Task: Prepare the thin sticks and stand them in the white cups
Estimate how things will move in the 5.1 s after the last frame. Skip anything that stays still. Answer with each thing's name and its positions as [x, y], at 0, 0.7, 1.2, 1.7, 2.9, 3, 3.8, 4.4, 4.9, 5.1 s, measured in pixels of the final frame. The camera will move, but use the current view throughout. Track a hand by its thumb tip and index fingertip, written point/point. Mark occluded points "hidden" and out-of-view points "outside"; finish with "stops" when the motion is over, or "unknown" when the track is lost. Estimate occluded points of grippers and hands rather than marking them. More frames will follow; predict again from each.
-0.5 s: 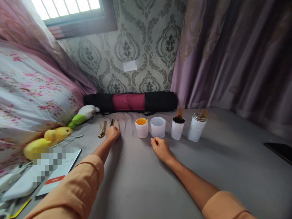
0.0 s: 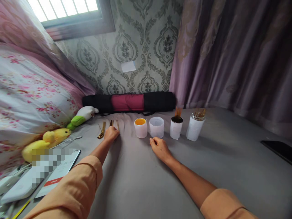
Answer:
thin gold stick: [118, 126] [119, 126] [123, 127] [124, 129] [127, 133] [128, 133] [129, 125] [141, 126] [149, 128] [150, 131]
left hand: [118, 133]/[118, 133] [121, 128]/[120, 129] [125, 130]/[125, 129] [128, 132]/[129, 131] [135, 141]/[137, 139] [135, 141]/[137, 139] [137, 144]/[140, 141] [140, 146]/[144, 142] [142, 149]/[147, 146] [142, 149]/[148, 147]
right hand: [151, 139]/[151, 145] [151, 139]/[150, 145] [151, 139]/[150, 145] [151, 139]/[151, 145] [151, 139]/[150, 145] [150, 139]/[150, 145] [149, 141]/[148, 144] [149, 139]/[147, 141] stops

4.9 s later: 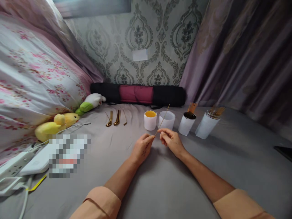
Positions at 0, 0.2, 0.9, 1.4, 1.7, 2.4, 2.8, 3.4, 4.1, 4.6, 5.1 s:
thin gold stick: [162, 121] [164, 124] [163, 129] [167, 126] [166, 127] [167, 128] [167, 130] [169, 130] [180, 127] [204, 114] [204, 105]
right hand: [161, 132]/[158, 132] [162, 133]/[158, 132] [162, 131]/[159, 133] [163, 131]/[160, 132] [164, 131]/[160, 132] [166, 128]/[164, 129] [175, 118]/[172, 119] [183, 113]/[181, 116] [197, 110]/[197, 115] [234, 99]/[230, 102] [229, 87]/[224, 90]

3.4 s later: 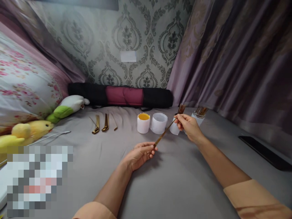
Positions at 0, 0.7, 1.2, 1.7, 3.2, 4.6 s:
thin gold stick: [165, 132] [175, 128] [194, 115] [193, 106] [186, 114] [183, 114]
left hand: [155, 147]/[156, 144] [151, 144]/[154, 143] stops
right hand: [178, 115]/[175, 118] [190, 112]/[189, 115] [217, 101]/[214, 104] [213, 92]/[208, 93] [193, 104]/[190, 107] [188, 110]/[184, 112]

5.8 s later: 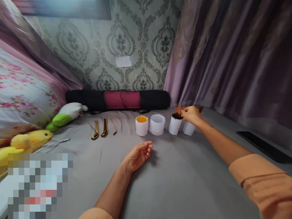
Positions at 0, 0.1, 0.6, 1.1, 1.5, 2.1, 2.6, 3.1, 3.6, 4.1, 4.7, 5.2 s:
left hand: [148, 144]/[151, 142] [149, 144]/[151, 143] [149, 144]/[151, 142] [148, 144]/[151, 143] [148, 144]/[151, 142] [147, 143]/[149, 143] [145, 143]/[147, 142] [139, 139]/[139, 138] [120, 135]/[120, 134] [117, 131]/[118, 130] [118, 127]/[116, 127] [119, 129]/[117, 130]
right hand: [182, 111]/[181, 115] [182, 111]/[181, 116] [182, 112]/[180, 116] [184, 113]/[182, 116] [187, 111]/[185, 114] [176, 117]/[175, 123] [158, 135]/[158, 142] [158, 137]/[158, 144] [159, 138]/[159, 144] [161, 137]/[159, 144] stops

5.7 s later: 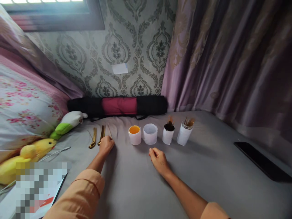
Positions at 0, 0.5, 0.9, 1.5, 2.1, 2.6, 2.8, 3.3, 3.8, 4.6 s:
thin gold stick: [111, 134] [111, 134] [112, 134] [113, 134] [116, 135] [118, 139] [119, 140] [126, 137] [138, 139] [150, 148]
left hand: [111, 141]/[113, 141] [112, 140]/[113, 140] [114, 138]/[114, 138] [117, 139]/[117, 137] [120, 141]/[122, 139] [123, 147]/[125, 145] [123, 149]/[126, 147] [132, 158]/[135, 151] [137, 162]/[141, 155] [140, 167]/[146, 161]

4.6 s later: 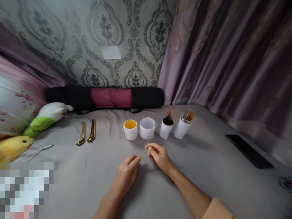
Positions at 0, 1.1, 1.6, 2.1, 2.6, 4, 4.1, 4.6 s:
thin gold stick: [148, 143] [149, 144] [150, 144] [151, 143] [150, 145] [153, 149] [153, 149] [158, 144]
left hand: [138, 165]/[144, 158] [136, 163]/[142, 158] [137, 158]/[140, 156] [138, 159]/[141, 159] [139, 162]/[143, 160] [140, 162]/[142, 162] [140, 162]/[142, 162] [138, 160]/[140, 160]
right hand: [149, 147]/[145, 149] [148, 147]/[145, 147] [150, 145]/[148, 145] [150, 145]/[148, 147] [149, 146]/[146, 147] [167, 132]/[164, 134] [167, 133]/[164, 135] [173, 128]/[171, 131]

